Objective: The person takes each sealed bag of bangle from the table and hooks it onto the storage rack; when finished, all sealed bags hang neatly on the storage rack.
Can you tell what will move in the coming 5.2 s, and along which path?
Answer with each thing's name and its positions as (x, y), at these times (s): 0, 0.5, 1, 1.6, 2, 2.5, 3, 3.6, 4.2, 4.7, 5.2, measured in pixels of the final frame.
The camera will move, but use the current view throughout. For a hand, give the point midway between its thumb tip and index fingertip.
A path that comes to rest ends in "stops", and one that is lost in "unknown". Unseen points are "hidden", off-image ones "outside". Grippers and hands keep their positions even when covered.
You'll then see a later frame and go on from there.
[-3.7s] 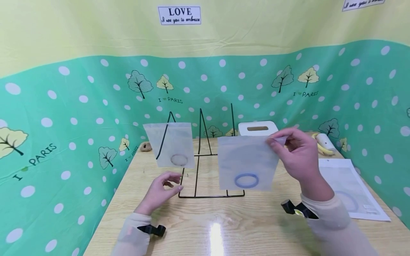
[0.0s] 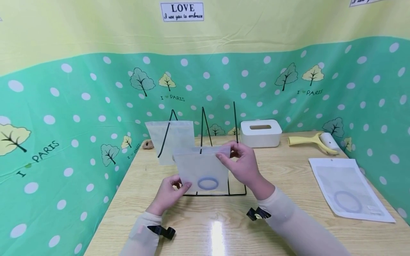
translucent sealed bag with blue bangle: (203, 169) (202, 163) (203, 157) (204, 151) (203, 148) (203, 145) stops
left hand: (188, 185) (186, 179) (183, 173) (183, 167) (183, 164) (184, 160) (184, 159) (184, 158) (183, 160) (180, 164) (177, 171)
right hand: (217, 154) (220, 151) (220, 143) (221, 136) (220, 133) (220, 129) (219, 128) (219, 129) (220, 129) (226, 132) (244, 135)

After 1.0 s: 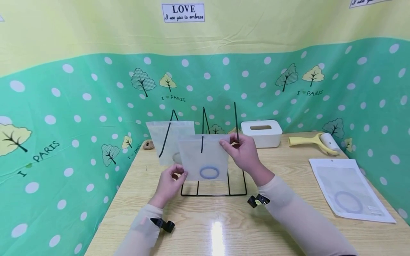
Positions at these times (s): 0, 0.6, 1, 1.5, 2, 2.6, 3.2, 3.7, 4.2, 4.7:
translucent sealed bag with blue bangle: (204, 157) (204, 151) (204, 148) (203, 145) stops
left hand: (184, 173) (184, 167) (183, 164) (184, 161) (184, 159) (185, 158) (184, 160) (181, 164) (178, 172) (178, 181)
right hand: (221, 143) (221, 136) (221, 133) (221, 129) (219, 128) (220, 129) (220, 130) (227, 132) (245, 136) (264, 133)

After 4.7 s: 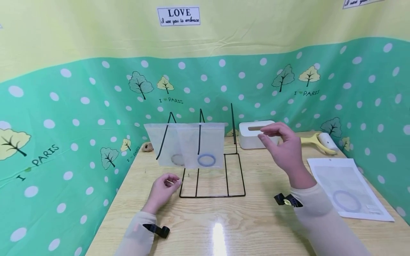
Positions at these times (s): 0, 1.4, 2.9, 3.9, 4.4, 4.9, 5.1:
translucent sealed bag with pale purple bangle: (347, 188) (347, 188) (347, 188) (347, 188) (335, 192) (333, 193) (330, 192)
left hand: (176, 182) (182, 190) stops
right hand: (261, 133) (309, 123) (335, 139) unknown

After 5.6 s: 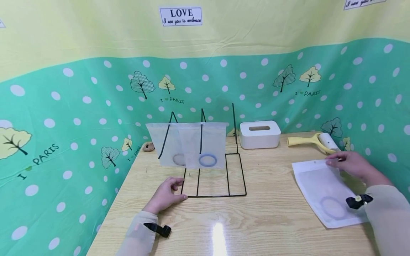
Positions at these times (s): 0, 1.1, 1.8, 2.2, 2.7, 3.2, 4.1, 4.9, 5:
translucent sealed bag with pale purple bangle: (325, 192) (316, 179) (305, 158) (306, 159) (303, 156) (297, 153) (287, 161) (270, 161) (268, 162)
left hand: (183, 190) (183, 190) (183, 190) (183, 190) (183, 190) (183, 190) (182, 189) (187, 181) (189, 182)
right hand: (326, 163) (329, 150) (329, 139) (330, 134) (332, 130) (328, 127) (318, 133) (298, 135) (297, 135)

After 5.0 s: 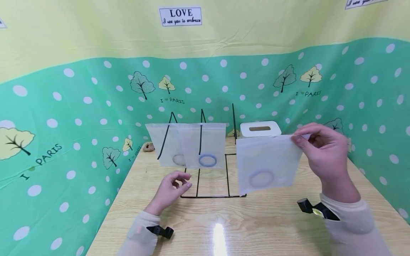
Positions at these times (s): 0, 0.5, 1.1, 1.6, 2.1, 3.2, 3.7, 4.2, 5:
translucent sealed bag with pale purple bangle: (267, 164) (262, 165) (250, 168) (242, 170) (238, 170) (236, 164) (234, 157) (234, 150) (234, 146)
left hand: (188, 182) (201, 184) (215, 189) (218, 191) (212, 188) (211, 181) (209, 172) (210, 167) (210, 162)
right hand: (296, 137) (289, 138) (274, 143) (264, 146) (259, 146) (253, 140) (252, 134) (250, 128) (248, 121)

